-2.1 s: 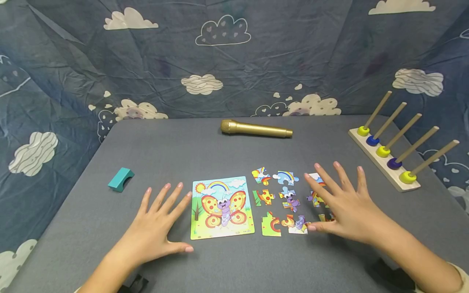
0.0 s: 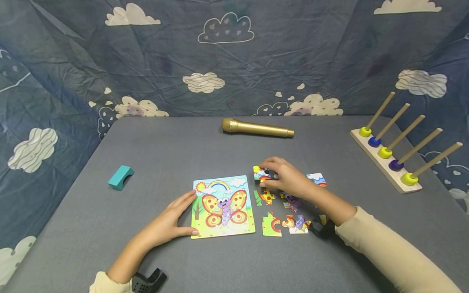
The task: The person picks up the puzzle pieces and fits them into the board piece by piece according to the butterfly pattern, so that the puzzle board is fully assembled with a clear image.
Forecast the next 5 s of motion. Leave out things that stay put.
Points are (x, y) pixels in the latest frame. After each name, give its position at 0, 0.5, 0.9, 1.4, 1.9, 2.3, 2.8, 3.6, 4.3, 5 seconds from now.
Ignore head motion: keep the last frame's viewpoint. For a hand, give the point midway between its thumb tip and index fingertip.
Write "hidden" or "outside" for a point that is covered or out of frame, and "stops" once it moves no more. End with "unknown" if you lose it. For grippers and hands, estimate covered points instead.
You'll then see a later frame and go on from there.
sun corner puzzle piece: (262, 173) (218, 181) (206, 189) (205, 189) stops
rainbow puzzle piece: (287, 177) (287, 177) (287, 177) (287, 177) (287, 177) (287, 177) (287, 177) (286, 177) (285, 174) (233, 188)
right hand: (264, 176) (223, 185) (216, 196) (218, 192) (214, 191) (219, 182) (277, 164) (294, 173) (293, 175) (243, 188)

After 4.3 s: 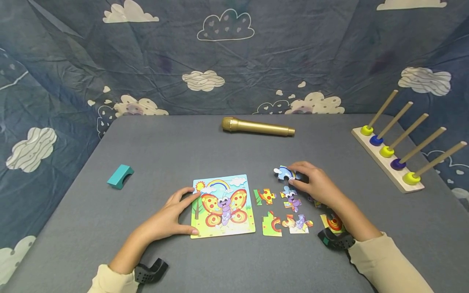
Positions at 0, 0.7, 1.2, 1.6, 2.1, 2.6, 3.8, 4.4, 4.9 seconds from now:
rainbow puzzle piece: (285, 173) (232, 188) (219, 189) (219, 187) stops
cloud corner puzzle piece: (317, 179) (317, 179) (317, 179) (317, 179) (317, 179) (317, 179) (317, 178) (297, 173) (241, 187)
left hand: (207, 211) (211, 207) (217, 203) stops
right hand: (294, 174) (243, 188) (230, 189) (228, 188) (235, 182) (296, 165) (324, 181) (303, 178) (250, 190)

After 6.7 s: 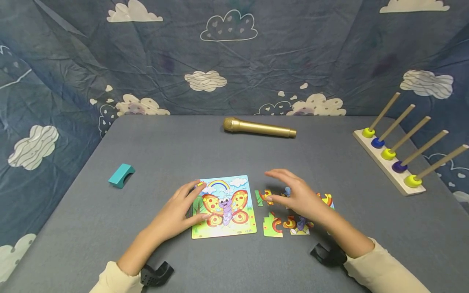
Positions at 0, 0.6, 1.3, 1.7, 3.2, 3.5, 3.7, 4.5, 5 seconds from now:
butterfly puzzle board: (224, 207) (224, 207) (226, 206) (234, 204) stops
tree and wing puzzle piece: (265, 197) (266, 197) (265, 193) (247, 194) (219, 200) stops
left hand: (215, 199) (205, 202) (207, 203) (215, 201) (218, 207) stops
right hand: (271, 185) (275, 194) (271, 195) (249, 196) (226, 202) (228, 201) (241, 193) (296, 194) (295, 198)

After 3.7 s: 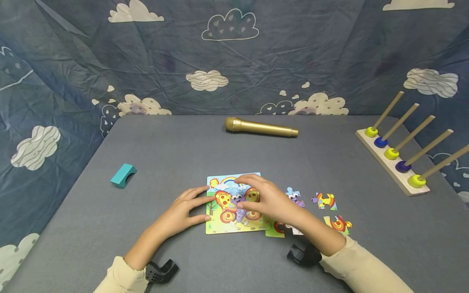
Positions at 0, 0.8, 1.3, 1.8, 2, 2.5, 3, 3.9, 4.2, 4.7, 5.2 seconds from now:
butterfly face puzzle piece: (295, 196) (295, 196) (294, 198) (287, 195) (273, 191) (241, 200) stops
right hand: (243, 193) (298, 194) (298, 198) (291, 194) (277, 191) (244, 197) (239, 201) (286, 186) (313, 188) (322, 195) (323, 200)

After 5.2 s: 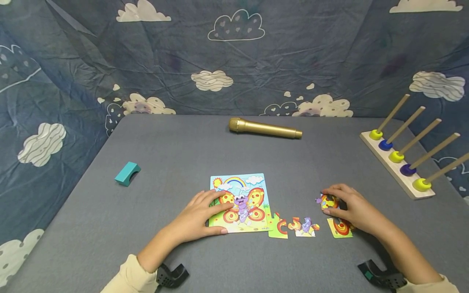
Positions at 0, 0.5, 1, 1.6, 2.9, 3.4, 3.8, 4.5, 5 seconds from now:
yellow wing puzzle piece: (328, 201) (320, 198) (269, 198) (257, 200) (258, 199) stops
green grass corner puzzle piece: (278, 227) (278, 227) (278, 227) (278, 227) (278, 227) (278, 227) (278, 227) (287, 227) (259, 213)
right hand: (327, 202) (318, 197) (270, 197) (255, 199) (263, 195) (287, 202) (290, 218) (290, 225) (266, 210)

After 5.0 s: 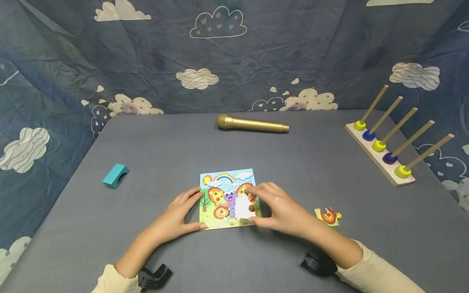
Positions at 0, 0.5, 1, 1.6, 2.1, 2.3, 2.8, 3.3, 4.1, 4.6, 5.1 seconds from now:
green grass corner puzzle piece: (245, 208) (217, 214) (211, 218) stops
butterfly body puzzle piece: (291, 219) (291, 219) (291, 219) (291, 219) (291, 219) (291, 219) (293, 220) (255, 211) (233, 215) stops
left hand: (214, 207) (214, 209) (216, 218) unknown
right hand: (253, 204) (224, 211) (220, 211) (261, 200) (293, 212) (294, 213) (293, 219) (257, 210) (233, 215) (237, 214) (300, 197)

